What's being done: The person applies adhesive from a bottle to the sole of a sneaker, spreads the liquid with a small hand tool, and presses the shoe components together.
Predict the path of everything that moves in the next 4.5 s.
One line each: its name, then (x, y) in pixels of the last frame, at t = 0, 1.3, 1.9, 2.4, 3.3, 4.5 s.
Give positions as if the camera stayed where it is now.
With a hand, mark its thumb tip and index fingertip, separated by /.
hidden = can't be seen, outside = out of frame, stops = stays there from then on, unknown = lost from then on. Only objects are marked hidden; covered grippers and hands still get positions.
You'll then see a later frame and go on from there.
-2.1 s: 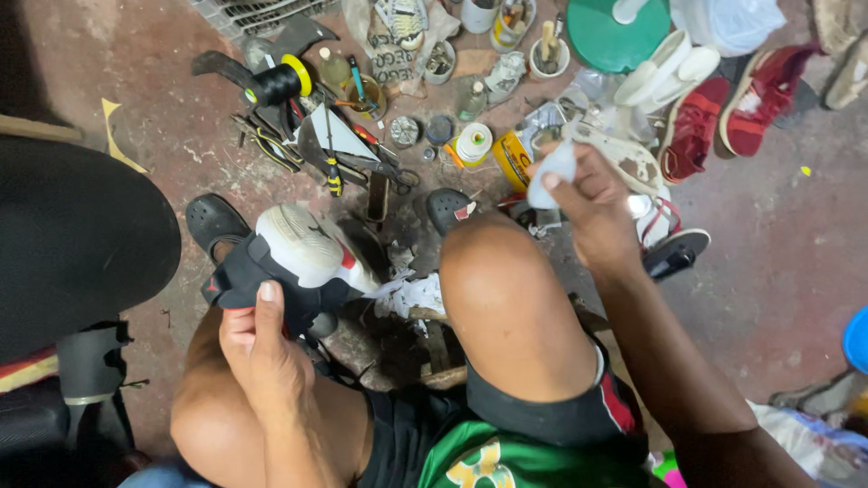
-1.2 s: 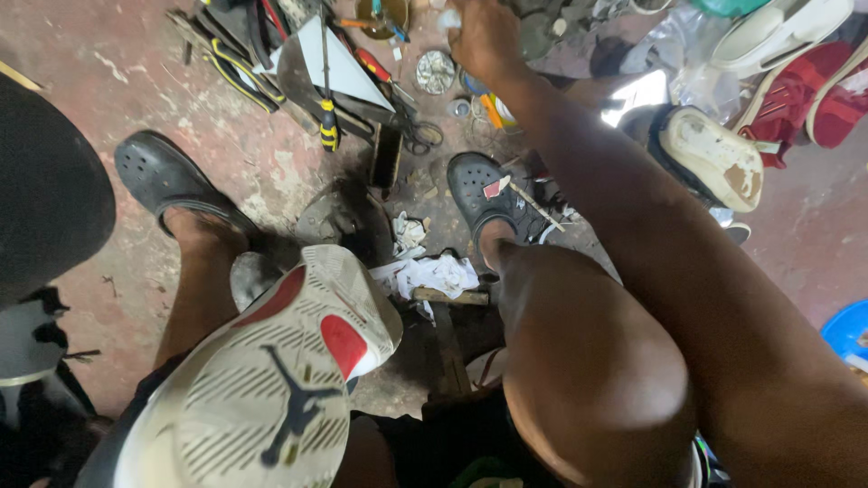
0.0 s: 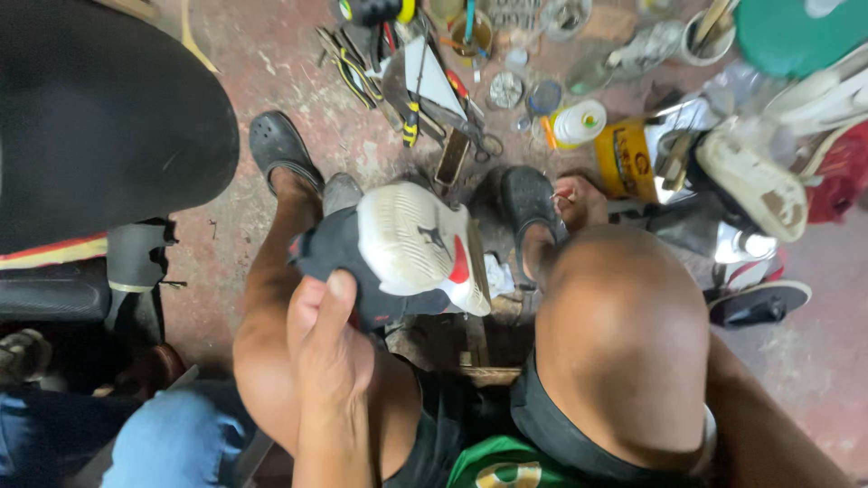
black, white and red sneaker: (393, 258) (452, 345) (458, 340) (457, 329) (466, 338) (466, 328)
small red sandpaper piece: (563, 194) (544, 272) (521, 262) (515, 247) (520, 243) (509, 248)
left hand: (341, 277)/(355, 243) (491, 370)/(459, 340) (501, 357)/(466, 332) (499, 353)/(468, 328) (518, 360)/(483, 339) (508, 348)/(482, 323)
right hand: (557, 203)/(560, 186) (569, 346)/(573, 330) (552, 309)/(573, 305) (549, 303)/(565, 296) stops

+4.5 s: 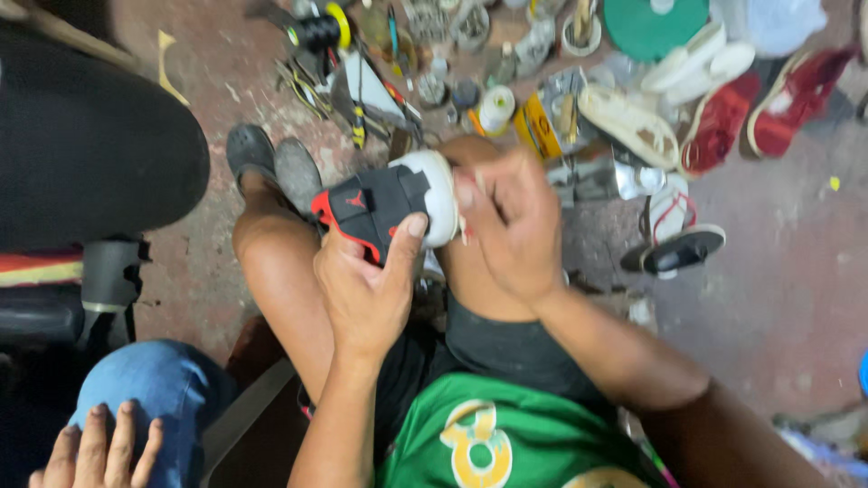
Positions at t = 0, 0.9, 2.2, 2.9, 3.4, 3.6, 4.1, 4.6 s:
black, white and red sneaker: (389, 203) (405, 198) (398, 176) (397, 176) (391, 174) (390, 173) (394, 176) (397, 179)
small red sandpaper piece: (464, 203) (470, 189) (467, 183) (469, 161) (465, 189) (464, 200) (469, 201) (461, 134)
left hand: (422, 220)/(404, 204) (434, 206)/(421, 197) (419, 187)/(410, 170) (421, 189)/(411, 178) (415, 188)/(403, 172) (416, 187)/(402, 171) (418, 193)/(406, 174) (421, 195)/(408, 177)
right hand: (464, 199)/(474, 193) (470, 179)/(477, 176) (468, 160)/(476, 157) (469, 134)/(479, 133) (466, 163)/(474, 156) (466, 174)/(474, 169) (469, 173)/(479, 164) (466, 117)/(478, 116)

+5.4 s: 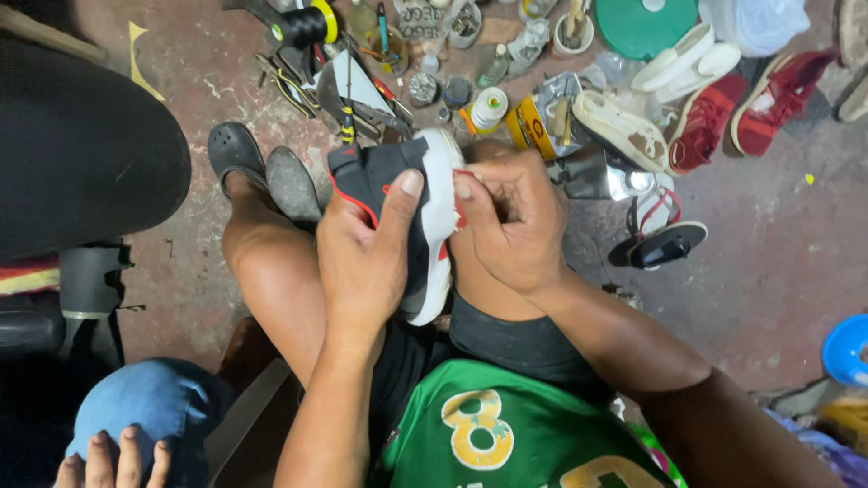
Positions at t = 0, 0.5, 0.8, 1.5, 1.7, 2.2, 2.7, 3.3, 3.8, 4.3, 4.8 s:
black, white and red sneaker: (407, 203) (423, 220) (452, 201) (420, 162) (431, 155) (418, 177) (435, 179) (416, 181) (418, 173) (416, 183) (422, 180)
small red sandpaper piece: (461, 198) (542, 205) (602, 250) (530, 264) (514, 251) (525, 238) (484, 284) (486, 250) (483, 246) (497, 259) (508, 268)
left hand: (415, 179)/(415, 180) (428, 266)/(421, 236) (495, 319)/(455, 263) (445, 249)/(439, 224) (458, 257)/(446, 238) (338, 286)/(377, 214) (328, 270)/(405, 222) (398, 291)/(411, 249) (433, 278)/(427, 252) (466, 275)/(441, 258) (476, 271)/(449, 261)
right hand: (468, 189)/(481, 179) (567, 181)/(561, 172) (627, 224)/(606, 218) (537, 247)/(540, 239) (512, 227)/(520, 219) (532, 212)/(522, 189) (474, 265)/(446, 240) (488, 231)/(492, 220) (475, 226)/(483, 212) (503, 236)/(517, 227) (504, 244)/(519, 234)

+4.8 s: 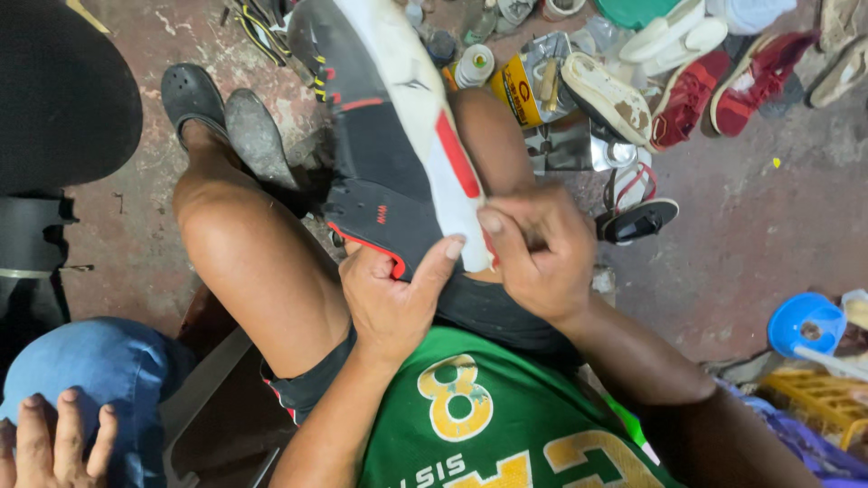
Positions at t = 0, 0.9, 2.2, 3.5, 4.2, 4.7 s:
black, white and red sneaker: (400, 142) (409, 136) (395, 138) (389, 141) (369, 133) (372, 138)
small red sandpaper piece: (490, 241) (487, 229) (476, 222) (485, 269) (504, 234) (503, 231)
left hand: (456, 244)/(427, 232) (464, 243)/(433, 231) (443, 239)/(422, 228) (431, 233)/(417, 226) (425, 226)/(405, 216) (445, 230)/(418, 221)
right hand: (487, 216)/(503, 206) (482, 210)/(491, 206) (479, 201)/(487, 190) (488, 248)/(501, 237) (481, 230)/(485, 200) (484, 229)/(492, 196)

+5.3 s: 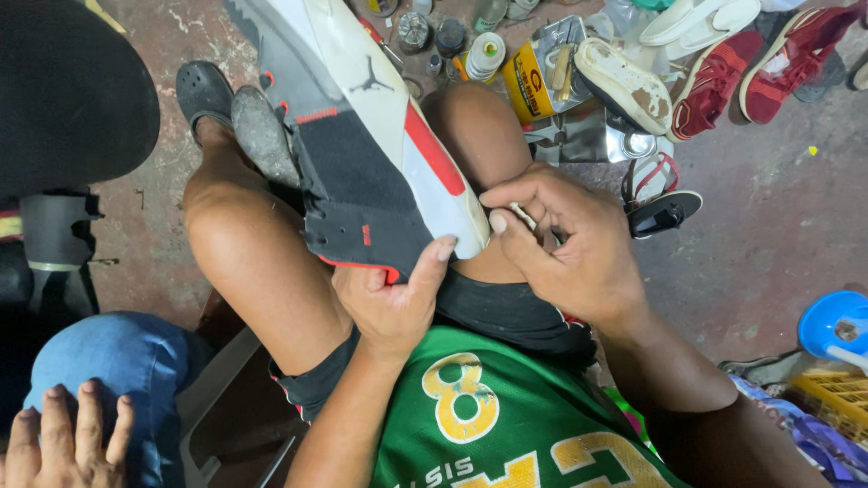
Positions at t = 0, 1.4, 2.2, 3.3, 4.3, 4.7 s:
black, white and red sneaker: (369, 142) (370, 145) (372, 135) (376, 137) (387, 131) (373, 132)
small red sandpaper piece: (525, 220) (522, 230) (507, 250) (504, 223) (515, 183) (502, 228)
left hand: (452, 240)/(419, 226) (480, 260)/(442, 239) (485, 246)/(433, 221) (489, 249)/(443, 232) (484, 247)/(444, 228) (480, 249)/(445, 238)
right hand: (496, 217)/(496, 196) (527, 224)/(528, 197) (505, 216)/(513, 211) (511, 184)/(521, 178) (527, 146)/(532, 142) (506, 198)/(511, 188)

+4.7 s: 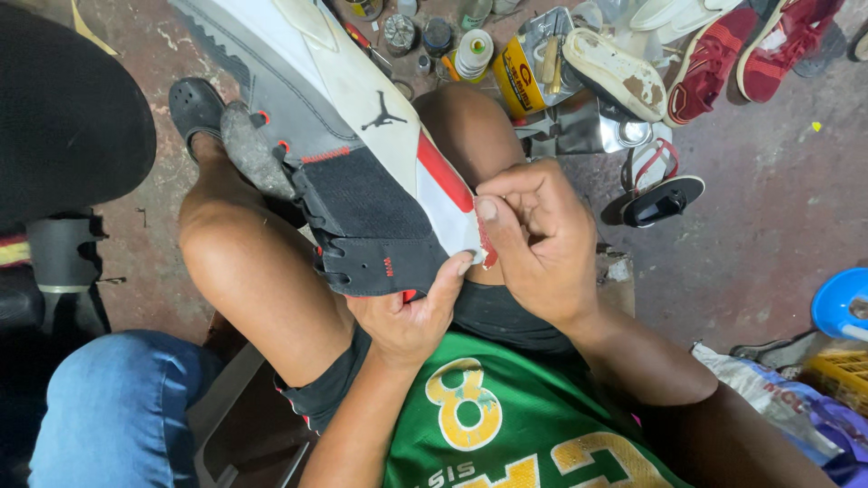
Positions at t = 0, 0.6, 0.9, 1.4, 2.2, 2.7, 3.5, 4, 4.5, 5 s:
black, white and red sneaker: (353, 146) (364, 146) (369, 144) (367, 141) (370, 142) (366, 140) (365, 142) (375, 140) (378, 144) (389, 145)
small red sandpaper piece: (486, 233) (480, 202) (462, 216) (446, 201) (440, 174) (420, 148) (435, 177) (439, 140) (448, 164) (488, 203)
left hand: (466, 255)/(431, 245) (421, 264)/(392, 235) (423, 270)/(403, 237) (420, 261)/(404, 233) (419, 258)/(403, 228) (418, 258)/(402, 229) (418, 261)/(403, 234) (427, 264)/(408, 230) (430, 266)/(411, 232) (446, 271)/(415, 230)
right hand: (487, 203)/(492, 193) (487, 191)/(475, 160) (460, 197)/(459, 180) (430, 168)/(433, 154) (421, 142)/(429, 127) (403, 130)/(414, 117) (414, 141)/(425, 129) (419, 131)/(435, 121) (430, 148)/(445, 135) (481, 179)/(490, 165)

